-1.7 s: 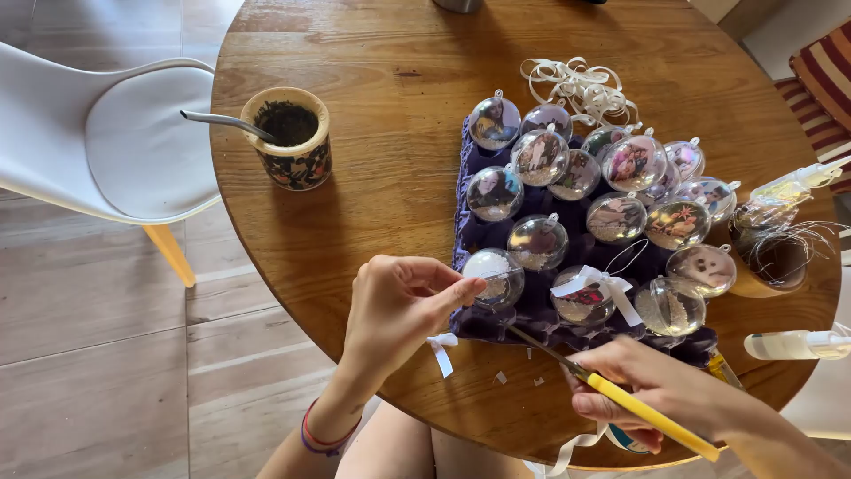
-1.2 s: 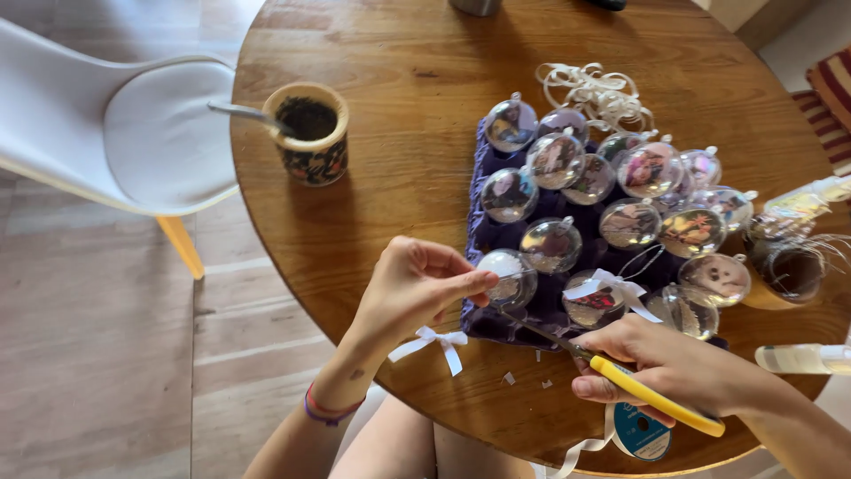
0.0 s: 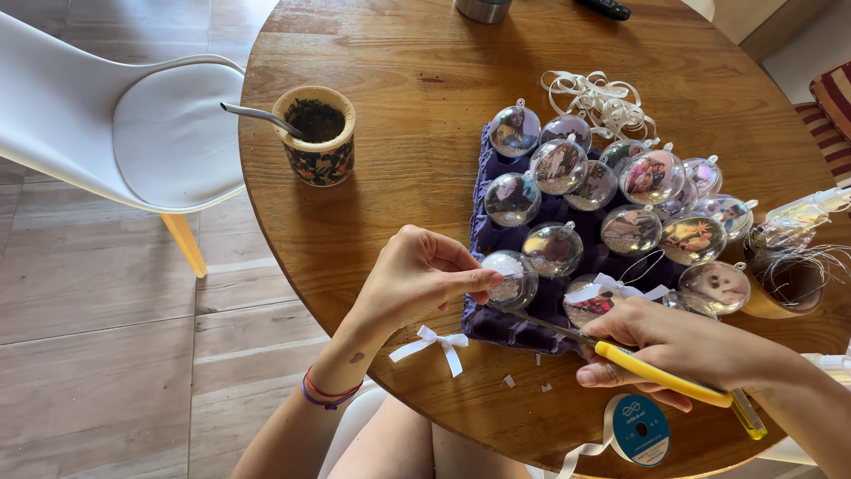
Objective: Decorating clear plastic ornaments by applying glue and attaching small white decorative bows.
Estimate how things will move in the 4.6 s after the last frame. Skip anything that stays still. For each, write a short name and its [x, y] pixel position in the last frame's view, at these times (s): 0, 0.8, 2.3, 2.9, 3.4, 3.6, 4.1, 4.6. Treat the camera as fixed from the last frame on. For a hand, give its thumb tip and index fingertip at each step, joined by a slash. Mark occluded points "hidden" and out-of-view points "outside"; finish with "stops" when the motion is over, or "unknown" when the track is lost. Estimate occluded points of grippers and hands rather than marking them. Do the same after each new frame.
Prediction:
yellow-handled scissors: [620, 357] [620, 371] [538, 428] stops
left hand: [506, 274]/[488, 295] [506, 275]/[488, 294] [551, 284]/[532, 290] [533, 333]/[517, 231] [527, 326]/[520, 276] [533, 325]/[527, 274] [526, 323]/[526, 271] [528, 325]/[532, 272]
right hand: [577, 379]/[633, 373] [578, 391]/[620, 395] [541, 280]/[541, 270] [545, 256]/[531, 258] [545, 234]/[536, 237] [543, 232]/[535, 234] [542, 222]/[530, 225] [541, 234]/[530, 207]

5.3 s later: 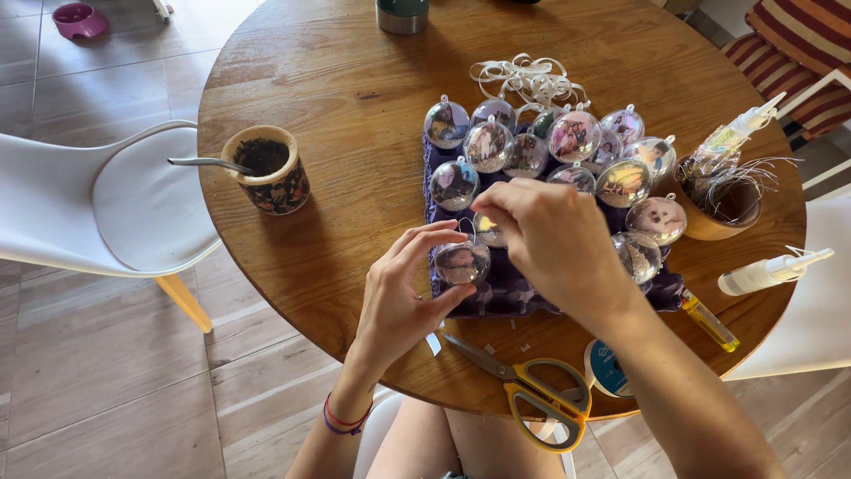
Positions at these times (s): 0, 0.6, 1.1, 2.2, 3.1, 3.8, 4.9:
left hand: [475, 286]/[464, 236] [362, 262]/[370, 242] [583, 253]/[588, 217] [585, 239]/[577, 235] [589, 301]/[573, 248] [588, 295]/[565, 249] [557, 308]/[543, 265]
right hand: [484, 205]/[479, 209] [701, 392]/[672, 341] [618, 286]/[651, 222] [560, 284]/[619, 197] [592, 279]/[609, 246] [597, 281]/[612, 252] [666, 301]/[681, 276]

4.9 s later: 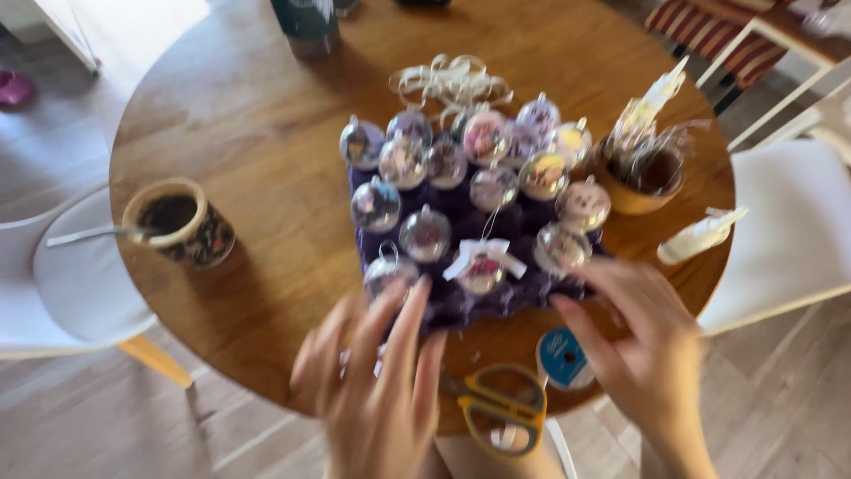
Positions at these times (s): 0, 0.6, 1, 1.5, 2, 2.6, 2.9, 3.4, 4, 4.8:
glue bottle with white nozzle: [697, 237] [697, 237] [697, 237] [697, 237] [697, 237] [697, 237] [696, 236] [743, 258] [509, 401] [487, 438]
left hand: [438, 333]/[419, 290] [464, 255]/[458, 251] [454, 255]/[460, 252] [451, 256]/[459, 256] [346, 294]/[344, 269] [344, 289]/[330, 255] [343, 329]/[324, 285] [385, 363]/[379, 381] [432, 402]/[432, 386] [448, 468]/[428, 433]
right hand: [558, 300]/[568, 271] [499, 245]/[494, 235] [499, 243]/[496, 245] [502, 243]/[498, 240] [761, 282]/[773, 264] [758, 283]/[767, 305] [689, 258]/[726, 235] [724, 260]/[722, 240] [511, 418]/[501, 378] [501, 441]/[483, 397]

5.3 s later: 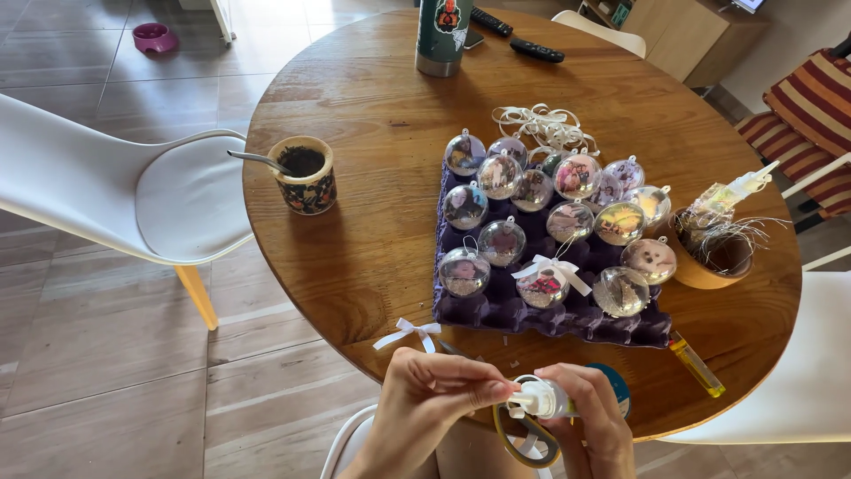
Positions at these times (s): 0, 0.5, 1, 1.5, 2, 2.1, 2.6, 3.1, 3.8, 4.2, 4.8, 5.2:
glue bottle with white nozzle: [548, 399] [580, 409] [620, 424] [579, 422] [596, 430] [597, 434] [590, 434] [576, 427] [533, 329] [506, 299] [512, 286] [510, 286]
left hand: [512, 394]/[509, 386] [421, 329]/[444, 294] [415, 349]/[394, 343] [364, 321]/[382, 310] [363, 289]/[387, 260] [357, 287]/[388, 257] [395, 286]/[423, 266] [415, 268]/[411, 255] [457, 225]/[448, 253] [475, 226]/[465, 240] [460, 220]/[462, 241] [475, 227]/[469, 226]
right hand: [550, 406]/[540, 376] [574, 426]/[572, 383] [592, 438]/[594, 400] [558, 424]/[552, 405] [578, 439]/[574, 406] [573, 438]/[574, 412] [572, 432]/[568, 417] [561, 440]/[563, 399] [479, 331]/[505, 320] [466, 299]/[481, 258] [469, 293]/[477, 247] [466, 294]/[472, 248]

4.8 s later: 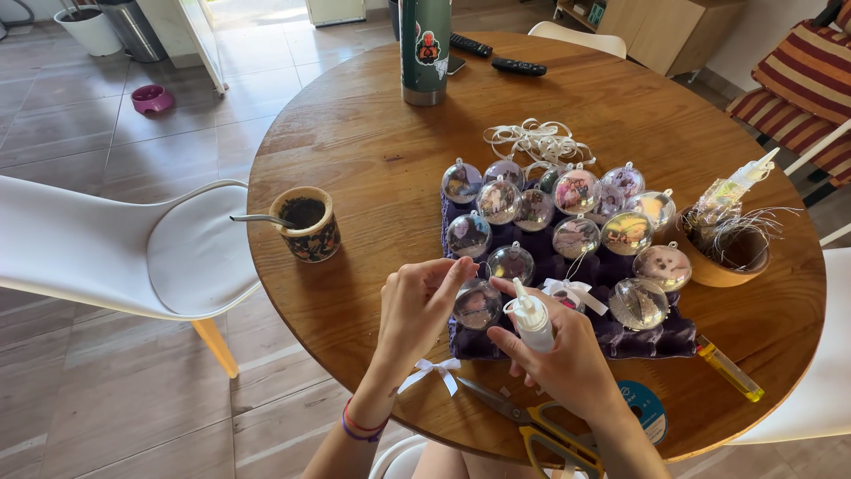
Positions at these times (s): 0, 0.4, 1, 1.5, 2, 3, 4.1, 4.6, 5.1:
glue bottle with white nozzle: [533, 322] [531, 322] [532, 316] [575, 304] [550, 270] [518, 300] [507, 293] [500, 292] [497, 291]
left hand: [472, 262]/[476, 279] [487, 265]/[481, 263] [486, 258]/[485, 249] [481, 247]/[482, 245] [478, 252]/[481, 250] [471, 257]/[476, 257] stops
right hand: [490, 332]/[492, 283] [487, 333]/[487, 284] [487, 329]/[487, 281] [586, 318]/[601, 300] [543, 285]/[563, 229] [506, 306]/[523, 283] [597, 276]/[513, 293] [580, 270]/[500, 293] [579, 268]/[491, 294]

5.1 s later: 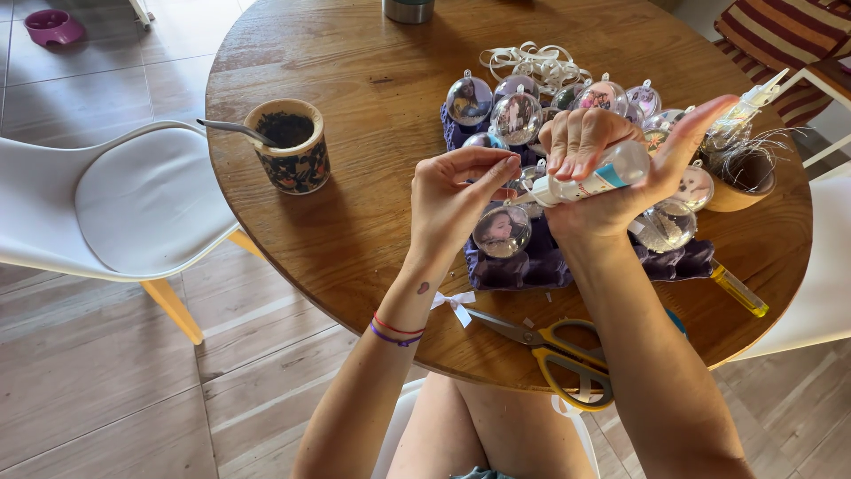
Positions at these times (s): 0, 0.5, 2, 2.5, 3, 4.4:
glue bottle with white nozzle: [592, 177] [594, 182] hidden [768, 271] [596, 186] [576, 188]

